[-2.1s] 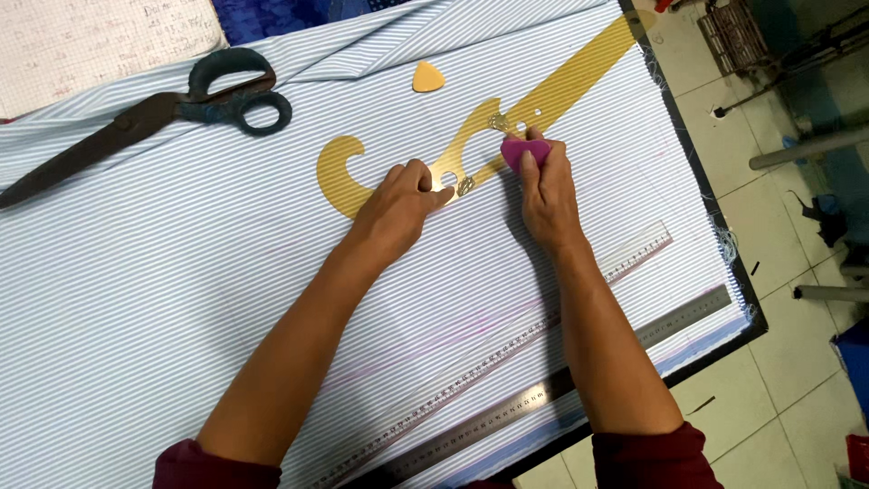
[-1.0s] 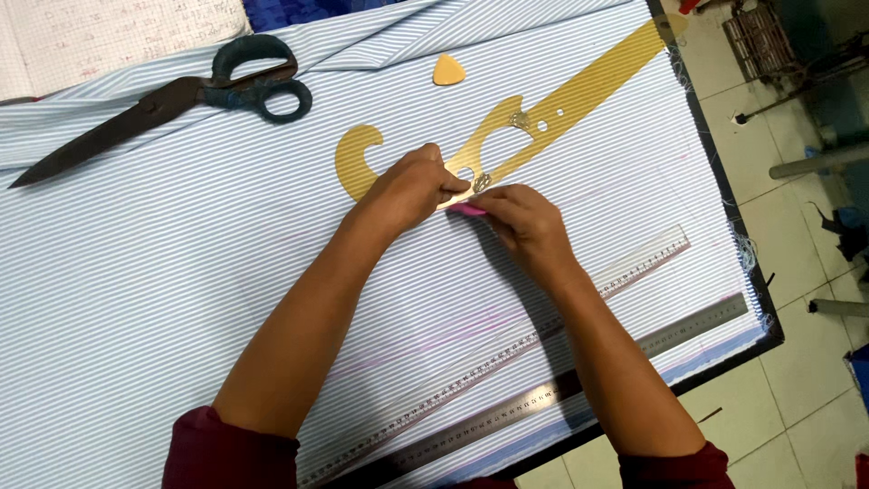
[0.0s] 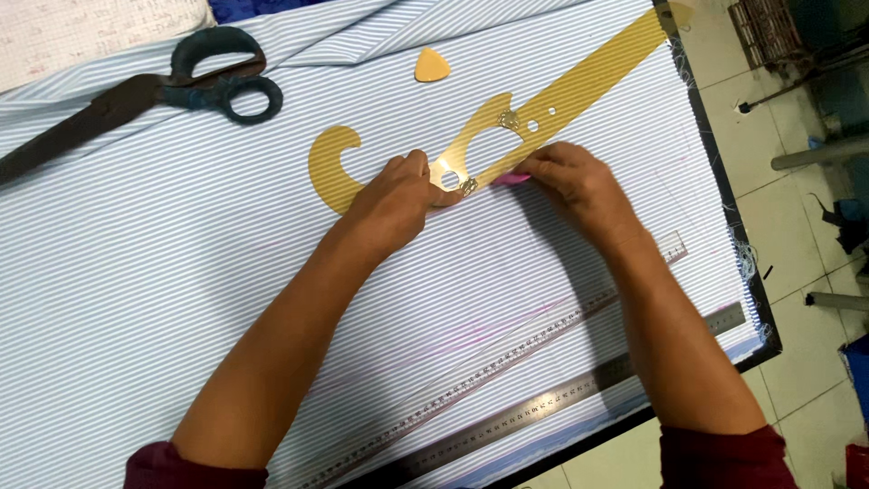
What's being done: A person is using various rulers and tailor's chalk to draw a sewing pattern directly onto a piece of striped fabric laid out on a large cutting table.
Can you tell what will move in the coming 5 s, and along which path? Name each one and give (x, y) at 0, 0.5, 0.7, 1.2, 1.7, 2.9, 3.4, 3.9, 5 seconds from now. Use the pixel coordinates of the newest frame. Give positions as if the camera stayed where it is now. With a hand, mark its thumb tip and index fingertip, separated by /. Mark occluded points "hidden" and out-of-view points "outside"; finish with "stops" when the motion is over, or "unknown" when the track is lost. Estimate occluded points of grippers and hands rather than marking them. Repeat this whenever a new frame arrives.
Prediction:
yellow French curve ruler: (535, 124) (537, 123) (535, 125) (531, 127) (529, 127) (279, 135) (311, 218) (304, 222) (303, 218)
pink tailor's chalk: (515, 177) (593, 134) (542, 183) (502, 193) (431, 244) (442, 287) stops
left hand: (426, 205)/(449, 211) (423, 199)/(455, 206) (425, 200)/(454, 206) (432, 203)/(458, 204) (443, 205)/(437, 184) (297, 253)/(225, 237) (339, 273)/(306, 221) (329, 287)/(288, 231) (239, 289)/(224, 245)
right hand: (528, 172)/(512, 169) (590, 144)/(600, 138) (539, 189)/(574, 161) (504, 189)/(520, 174) (429, 234)/(442, 219) (631, 31)/(600, 91) (487, 178)/(491, 201) (460, 223)/(451, 189) (470, 216)/(459, 186)

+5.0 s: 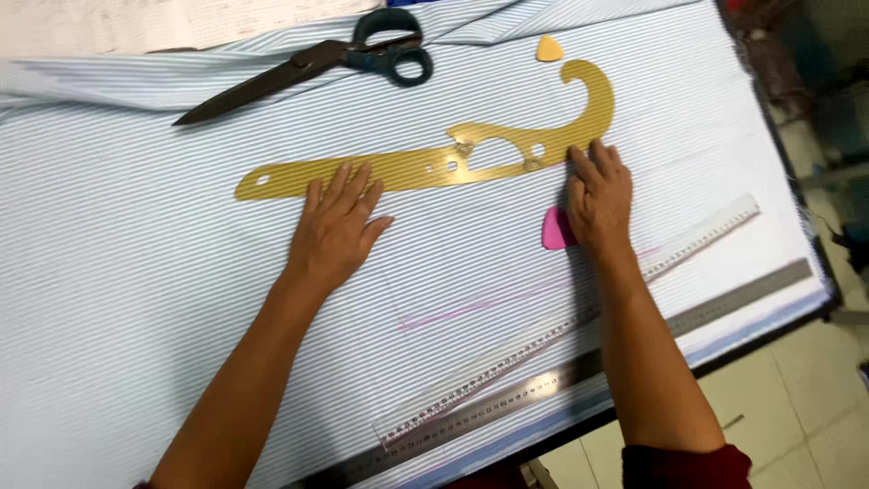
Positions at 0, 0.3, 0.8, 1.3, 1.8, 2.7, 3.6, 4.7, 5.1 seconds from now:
left hand: (393, 221)/(382, 184) (387, 212)/(380, 177) (385, 208)/(381, 177) (391, 210)/(384, 178) (393, 215)/(386, 178) (392, 208)/(384, 178) (392, 194)/(381, 175) (418, 174)/(426, 175) (428, 173)/(439, 165)
right hand: (578, 174)/(569, 149) (577, 174)/(569, 146) (577, 173)/(573, 145) (578, 172)/(577, 145) (581, 172)/(576, 147) (581, 171)/(576, 147) (578, 173)/(575, 146) (544, 237)/(571, 206) (550, 224)/(577, 212)

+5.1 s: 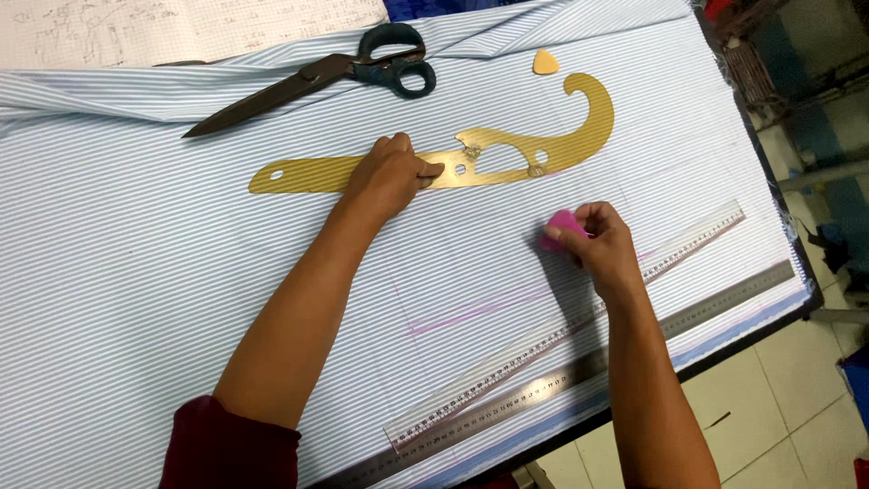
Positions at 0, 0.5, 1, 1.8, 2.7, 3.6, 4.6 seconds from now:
pink tailor's chalk: (565, 228) (519, 187) (540, 207) (567, 187) (454, 211) (478, 191) (396, 198)
left hand: (430, 181)/(441, 173) (431, 180)/(442, 172) (496, 166)/(515, 177) (502, 165)/(532, 177) (495, 172)/(511, 174) (398, 175)/(434, 174) (396, 180)/(426, 148)
right hand: (549, 229)/(575, 218) (523, 182)/(522, 193) (539, 206)/(539, 201) (565, 177)/(584, 175) (446, 195)/(462, 196) (490, 188)/(477, 179) (403, 193)/(396, 190)

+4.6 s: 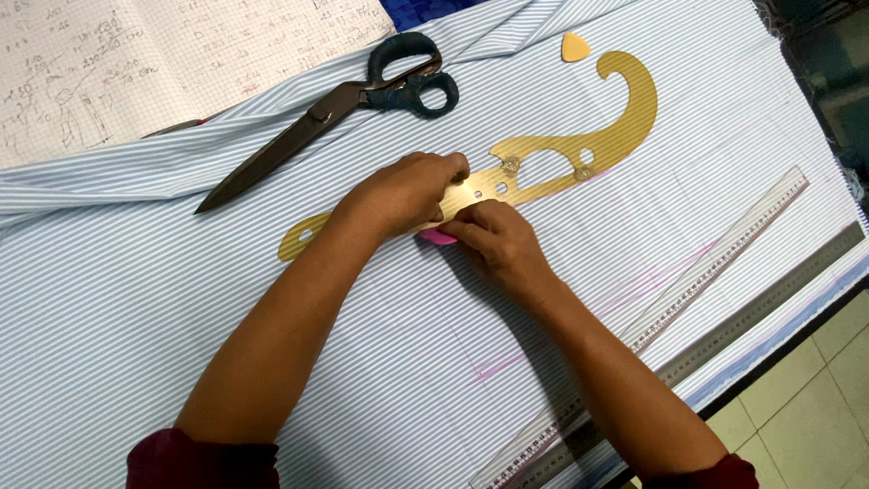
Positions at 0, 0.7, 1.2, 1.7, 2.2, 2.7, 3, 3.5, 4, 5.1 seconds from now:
yellow French curve ruler: (490, 192) (488, 189) (475, 178) (531, 265) (576, 267) (577, 158) (562, 102) (584, 97) stops
pink tailor's chalk: (439, 235) (525, 218) (608, 273) (730, 188) (645, 193) (686, 87) (661, 43) (608, 232) (611, 224) (610, 232)
left hand: (436, 215)/(462, 172) (434, 216)/(448, 198) (438, 207)/(419, 173) (507, 287)/(497, 266) (572, 292)/(555, 271) (596, 270)/(558, 222) (586, 246)/(543, 198) (508, 228)/(448, 194) (513, 220)/(465, 186) (642, 338)/(617, 313)
right hand: (451, 234)/(441, 230) (538, 217)/(527, 213) (611, 280)/(607, 270) (734, 198)/(737, 196) (651, 201)/(651, 188) (694, 90)/(698, 93) (667, 40)/(673, 42) (624, 239)/(614, 206) (623, 133)/(597, 111) (621, 257)/(619, 213)

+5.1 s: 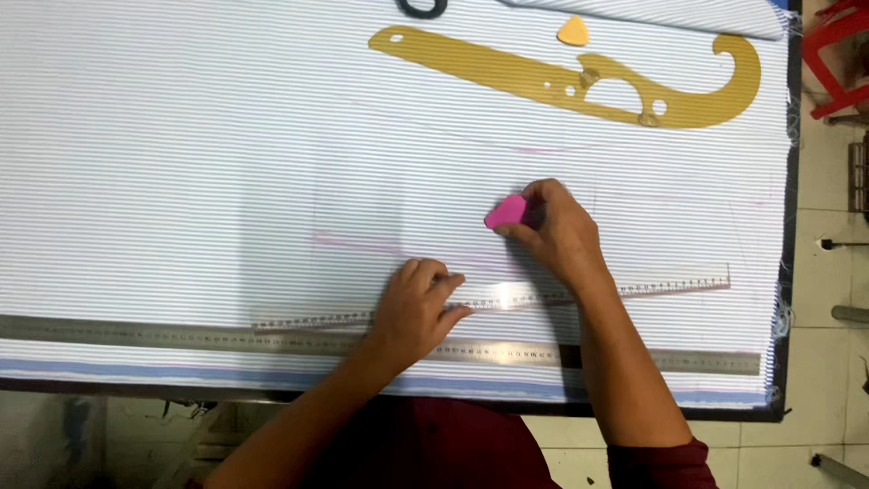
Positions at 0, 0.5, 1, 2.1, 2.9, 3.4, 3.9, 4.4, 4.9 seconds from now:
pink tailor's chalk: (508, 213) (578, 239) (411, 209) (288, 388) (345, 185) (344, 61) (337, 381) (269, 363) (374, 256)
clear plastic ruler: (494, 297) (502, 293) (205, 273) (285, 229) (303, 236) (306, 227) (308, 234) (206, 129) (59, 62)
left hand: (471, 311)/(465, 278) (463, 303)/(466, 285) (313, 271)/(335, 250) (294, 203)/(294, 135) (304, 193)/(308, 128) (302, 189)/(305, 136) (308, 192)/(308, 127) outside (213, 70)/(180, 65)
right hand: (498, 234)/(524, 199) (569, 236)/(581, 232) (399, 207)/(401, 201) (283, 387)/(293, 364) (331, 177)/(342, 197) (327, 62)/(348, 72) (332, 374)/(330, 393) (258, 361)/(256, 350) (357, 257)/(364, 255)

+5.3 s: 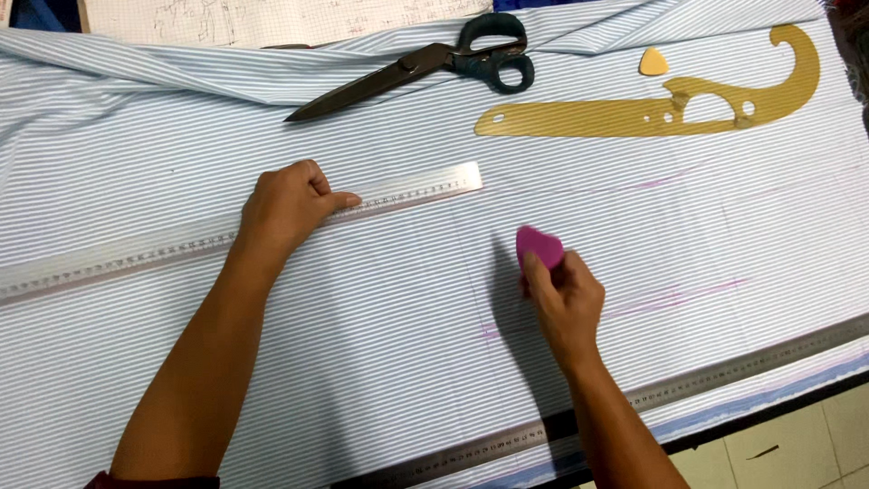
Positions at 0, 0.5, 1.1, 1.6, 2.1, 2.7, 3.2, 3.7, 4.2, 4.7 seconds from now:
pink tailor's chalk: (538, 247) (507, 175) (537, 259) (585, 395) (576, 437) (503, 175) (519, 271) outside outside (712, 479)
clear plastic ruler: (228, 236) (240, 223) (227, 210) (484, 212) (508, 319) (504, 308) (503, 316) (503, 312) (557, 325) (565, 300)
left hand: (357, 199)/(326, 198) (356, 195)/(329, 195) (331, 161)/(319, 167) (474, 195)/(470, 197) (498, 266)/(485, 213) (498, 268)/(485, 218) (499, 269)/(483, 217) (501, 267)/(485, 213) (382, 279)/(344, 224) (415, 303)/(377, 250)
right hand: (526, 252)/(531, 272) (501, 184)/(511, 200) (524, 264)/(541, 284) (580, 407)/(576, 373) (575, 448)/(571, 434) (495, 183)/(513, 198) (512, 278)/(528, 290) outside/(584, 482) outside (712, 484)/(700, 465)

